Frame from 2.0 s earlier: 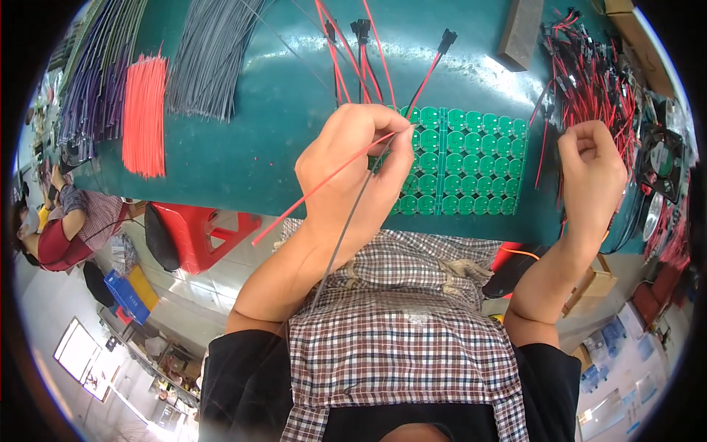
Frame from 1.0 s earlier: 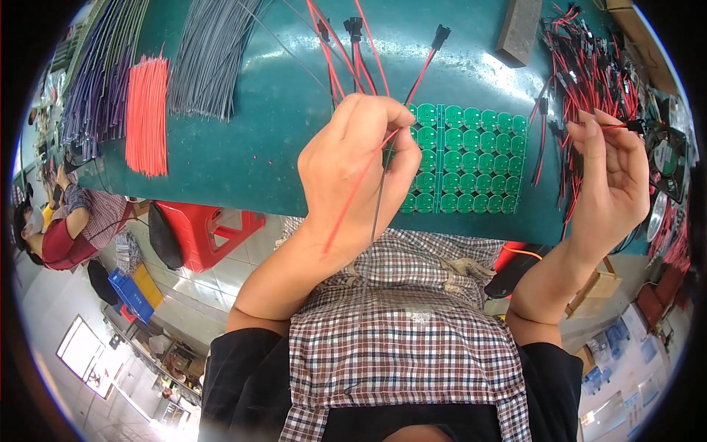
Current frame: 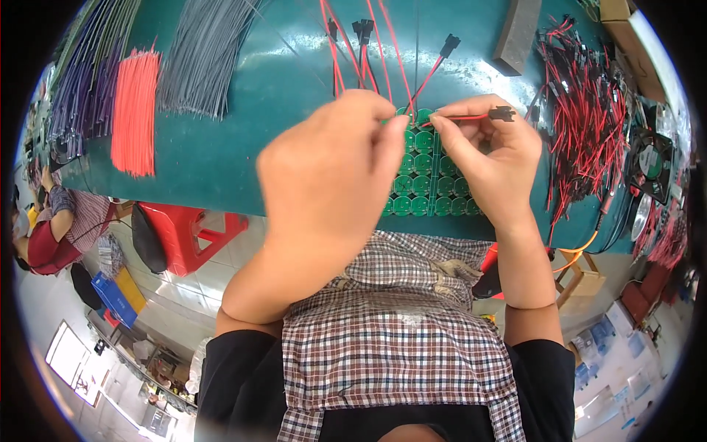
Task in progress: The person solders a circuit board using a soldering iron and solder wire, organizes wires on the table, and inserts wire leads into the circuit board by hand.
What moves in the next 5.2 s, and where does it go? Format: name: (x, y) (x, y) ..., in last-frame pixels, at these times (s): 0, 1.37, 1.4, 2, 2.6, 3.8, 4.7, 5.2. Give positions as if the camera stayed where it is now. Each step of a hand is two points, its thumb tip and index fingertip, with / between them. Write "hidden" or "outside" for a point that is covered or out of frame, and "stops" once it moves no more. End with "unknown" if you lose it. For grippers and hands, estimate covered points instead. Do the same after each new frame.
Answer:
red-black cable with plug: (470, 117) (448, 87) (445, 84) (418, 75) stops
red wire: hidden (212, 50) (210, 46) (180, 89) (295, 170) (324, 166) (361, 59) (421, 50)
gray wire: hidden hidden hidden (169, 14) (299, 166) (316, 163) hidden hidden
red-black cable with plug: hidden hidden hidden (525, 130) (545, 113) (542, 105) (554, 114) (508, 137)
left hand: (386, 121)/(376, 109) (205, 60)/(196, 64) (207, 61)/(199, 67) (203, 87)/(202, 75) (385, 151)/(384, 141) (411, 131)/(411, 124) (419, 127)/(410, 114) (429, 118)/(414, 111)
right hand: (440, 124)/(445, 115) (438, 123)/(451, 120) (434, 126)/(446, 122) (531, 142)/(536, 145) (538, 114)/(542, 106) (534, 113)/(540, 103) (538, 115)/(544, 112) (466, 124)/(481, 124)

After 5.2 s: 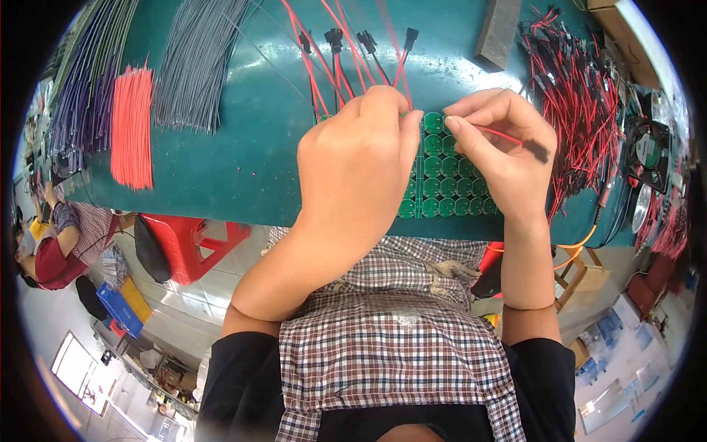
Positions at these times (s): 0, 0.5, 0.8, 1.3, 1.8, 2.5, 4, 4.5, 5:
red-black cable with plug: (497, 134) (487, 123) (485, 121) (469, 149) (439, 76) (403, 73) stops
red wire: hidden hidden hidden hidden (184, 76) (201, 185) (329, 205) (327, 200) (346, 96)
gray wire: hidden hidden hidden hidden hidden (186, 140) (331, 220) (321, 207) (339, 117)
red-black cable with plug: hidden hidden hidden hidden hidden (531, 143) (560, 125) (568, 127) (568, 134)
left hand: (411, 120)/(395, 114) (249, 83)/(241, 81) (127, 123)/(121, 130) (128, 127)/(123, 134) (184, 81)/(180, 88) (254, 165)/(248, 160) (391, 134)/(393, 128) (399, 133)/(398, 122) (413, 133)/(407, 120)
right hand: (449, 124)/(465, 123) (443, 123)/(459, 118) (442, 122)/(461, 119) (436, 129)/(454, 128) (429, 129)/(442, 126) (539, 158)/(545, 156) (558, 128)/(564, 124) (562, 129)/(570, 131) (558, 131)/(563, 126)

